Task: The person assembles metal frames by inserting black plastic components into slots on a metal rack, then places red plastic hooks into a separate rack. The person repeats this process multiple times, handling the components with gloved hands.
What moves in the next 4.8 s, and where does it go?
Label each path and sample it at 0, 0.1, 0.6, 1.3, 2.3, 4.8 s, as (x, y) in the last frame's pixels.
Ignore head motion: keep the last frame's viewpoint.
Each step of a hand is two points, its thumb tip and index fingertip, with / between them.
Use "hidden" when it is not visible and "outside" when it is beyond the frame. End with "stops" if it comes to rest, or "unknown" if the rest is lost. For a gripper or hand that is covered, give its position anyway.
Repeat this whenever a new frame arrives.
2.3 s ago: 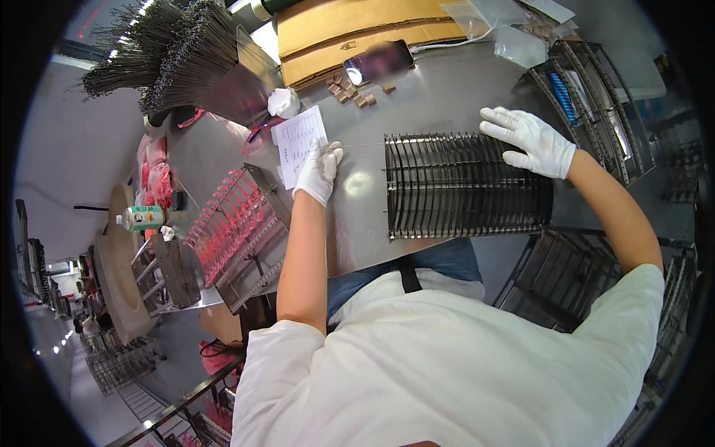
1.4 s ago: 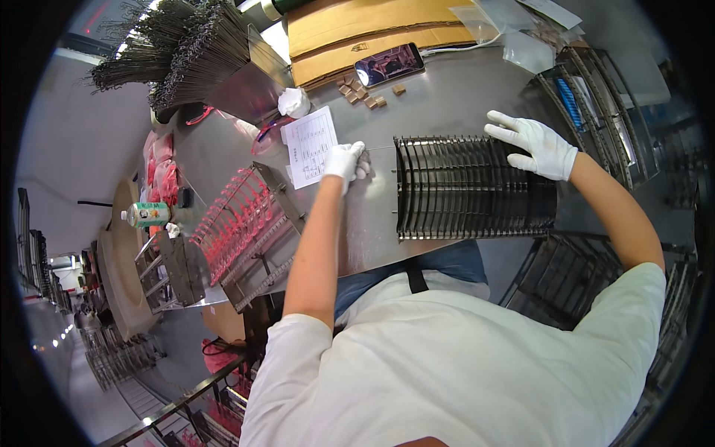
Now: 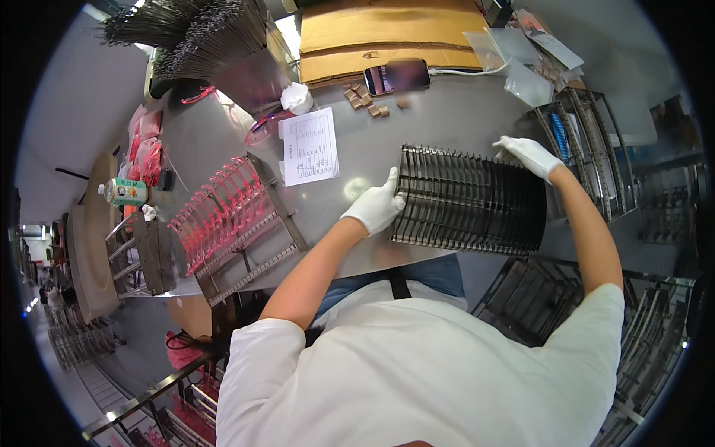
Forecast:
metal rack full of black lenses: (469, 201) (469, 195) (449, 199) (441, 193) (460, 183) hidden
left hand: (398, 196)/(390, 166) (396, 192)/(390, 161) (351, 219)/(328, 156) (408, 241)/(410, 232) (411, 254)/(407, 226) unknown
right hand: (506, 142)/(498, 145) (475, 142)/(481, 152) (493, 189)/(491, 153) (452, 144)/(453, 137) (477, 209)/(486, 206) (560, 177)/(561, 151)

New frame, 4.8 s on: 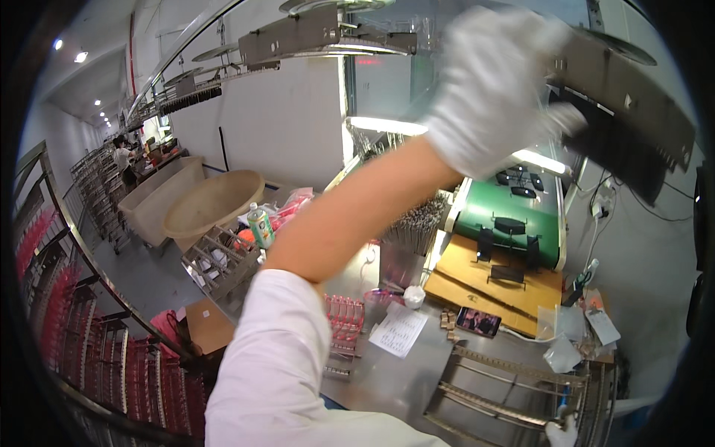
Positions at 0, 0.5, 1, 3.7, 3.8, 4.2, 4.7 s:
slotted metal rack: (500, 400) (466, 407) (456, 407) (457, 389) (457, 389) (457, 389) (463, 399)
slotted metal rack: (324, 39) (336, 124) (344, 180) hidden hidden (457, 377) (625, 409)
right hand: (549, 423)/(562, 409) (516, 424)/(504, 434) (495, 432)/(507, 423) (595, 404)/(618, 387) (573, 376)/(591, 358) (466, 440)/(499, 380) (608, 430)/(637, 413)

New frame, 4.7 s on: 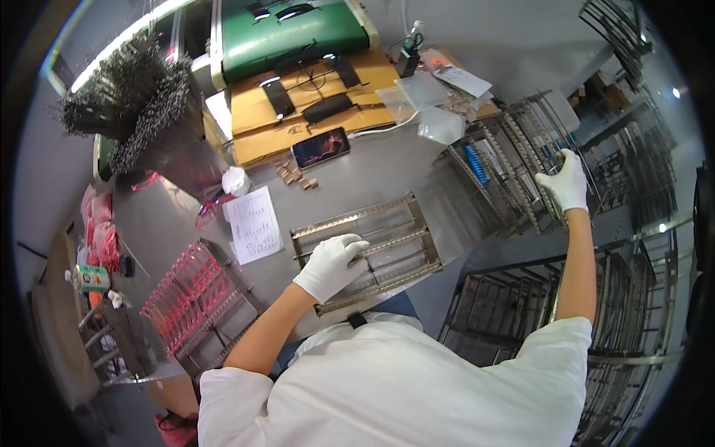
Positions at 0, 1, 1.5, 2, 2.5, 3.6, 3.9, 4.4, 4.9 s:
slotted metal rack: (365, 253) (366, 254) (367, 236) stops
slotted metal rack: (545, 151) (539, 166) stops
black cross-shaped plastic sprue: (314, 84) (296, 64) (253, 119) (230, 257) (174, 288) (199, 291) (198, 295) (194, 295) (228, 316)
black shield lens: (327, 108) (314, 103) (332, 199) (293, 251) (333, 226) (312, 239) (313, 244) (314, 250) (312, 251)
black shield lens: (345, 70) (344, 57) (331, 116) (198, 182) (181, 219) (206, 230) (208, 230) (207, 233) (267, 263)
black shield lens: (297, 58) (284, 38) (243, 78) (148, 267) (96, 267) (115, 262) (114, 266) (113, 268) (157, 242)
black shield lens: (278, 97) (269, 87) (242, 143) (262, 347) (169, 381) (182, 379) (176, 382) (171, 381) (170, 359)
left hand: (364, 264)/(368, 245) (349, 273)/(351, 255) (352, 249)/(351, 230) (231, 230)/(231, 206) (186, 295)/(145, 254) (206, 294)/(170, 243) (205, 303)/(170, 246) (200, 301)/(165, 248) (216, 319)/(226, 258)
right hand: (543, 176)/(563, 151) (342, 95)/(326, 90) (382, 199)/(352, 175) (303, 263)/(299, 220) (343, 229)/(331, 213) (308, 261)/(316, 207) (298, 261)/(299, 210) (309, 247)/(311, 209) (277, 290)/(257, 244)

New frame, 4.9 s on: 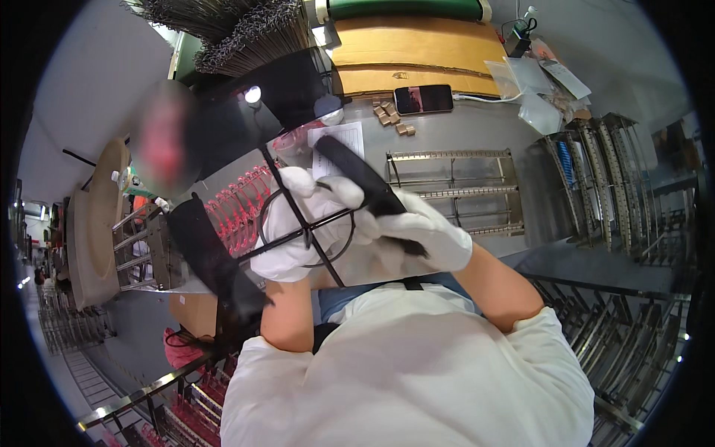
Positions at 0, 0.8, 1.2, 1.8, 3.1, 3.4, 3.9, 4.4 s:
black cross-shaped plastic sprue: (307, 228) (249, 218) (324, 243) (272, 247) hidden hidden hidden hidden
black shield lens: (363, 184) (411, 185) (409, 187) (404, 191) stops
black shield lens: (255, 112) (214, 126) (360, 156) (419, 188) (412, 190) stops
black shield lens: (214, 263) (167, 252) (234, 191) (190, 195) (439, 182) (425, 183) (417, 187) (417, 187)
left hand: (288, 229)/(321, 165) (209, 228)/(252, 164) (260, 218)/(345, 205) (204, 225)/(292, 205) (103, 265)/(105, 240) (111, 196)/(123, 179) (223, 116)/(218, 109) (209, 102)/(206, 106)
right hand: (366, 217)/(352, 164) (400, 193)/(410, 183) (384, 209)/(379, 143) (413, 182)/(406, 198) (436, 179)/(426, 171) (418, 182)/(410, 194) (432, 176)/(446, 148) (448, 183)/(458, 161)

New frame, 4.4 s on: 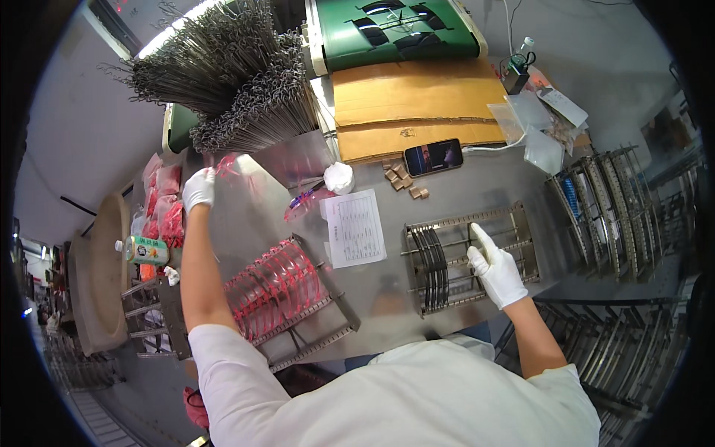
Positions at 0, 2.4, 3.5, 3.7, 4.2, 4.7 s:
pink plastic sprue: (227, 165) (265, 343) (219, 428) (217, 423) (213, 417) (212, 420)
pink-rimmed clear glasses piece: hidden (328, 342) (268, 373) (268, 376) (255, 375) (254, 378)
pink-rimmed clear glasses piece: hidden (232, 368) (205, 408) (208, 400) (206, 390) (206, 391)
left hand: (209, 170)/(207, 173) (288, 342)/(298, 342) (224, 423)/(226, 418) (221, 419)/(226, 414) stops
right hand: (468, 251)/(474, 225) (356, 338)/(350, 300) (264, 371)/(262, 371) (263, 372)/(263, 370) (252, 374)/(265, 361) (245, 379)/(261, 368)

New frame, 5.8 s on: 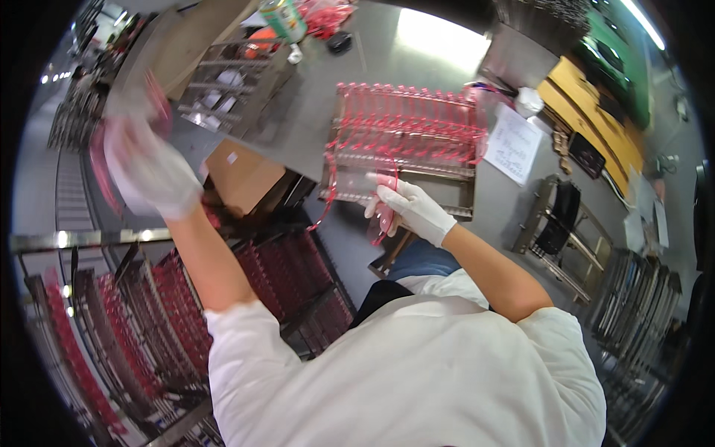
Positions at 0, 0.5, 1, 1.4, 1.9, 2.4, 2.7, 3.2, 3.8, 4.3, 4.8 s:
pink-rimmed clear glasses piece: (328, 192) (328, 192) (328, 192) (328, 192) (328, 192) (310, 196) (316, 189) hidden hidden hidden hidden
pink-rimmed clear glasses piece: (385, 203) (340, 206) (349, 185) (464, 178) (512, 158) (391, 182) (378, 183) hidden hidden hidden hidden
metal rack of pink glasses pieces: (404, 151) (404, 151) (404, 151) (404, 151) (404, 151) (408, 153) (414, 146) (568, 180) stops
black cross-shaped plastic sprue: (611, 66) (611, 66) (611, 66) (611, 66) (611, 66) (613, 85) (651, 123) (561, 150) (501, 95) (512, 130) (556, 208)
black shield lens: (610, 107) (610, 107) (610, 107) (610, 107) (610, 107) (605, 110) (640, 146) (610, 243) (615, 223) (579, 224) hidden
black shield lens: (640, 102) (640, 102) (640, 102) (640, 102) (640, 102) (634, 114) (660, 150) (644, 144) (626, 104) (623, 129) (631, 211)
left hand: (144, 130)/(127, 124) (249, 148)/(243, 134) (345, 181)/(346, 160) (499, 271)/(509, 270) (538, 242)/(532, 236) (451, 222)/(460, 198) (454, 201)/(464, 191) (581, 152)/(574, 110) (588, 167)/(574, 54) (567, 185)/(566, 84) (583, 175)/(582, 167)
right hand: (379, 187)/(366, 181) (334, 194)/(330, 194) (368, 207)/(370, 187) (512, 213)/(499, 203) (611, 146)/(611, 133) (606, 121)/(603, 102) (623, 166)/(631, 140) (582, 247)/(595, 211) (590, 232)/(587, 205) (560, 220)/(548, 217) (567, 224)/(610, 180)

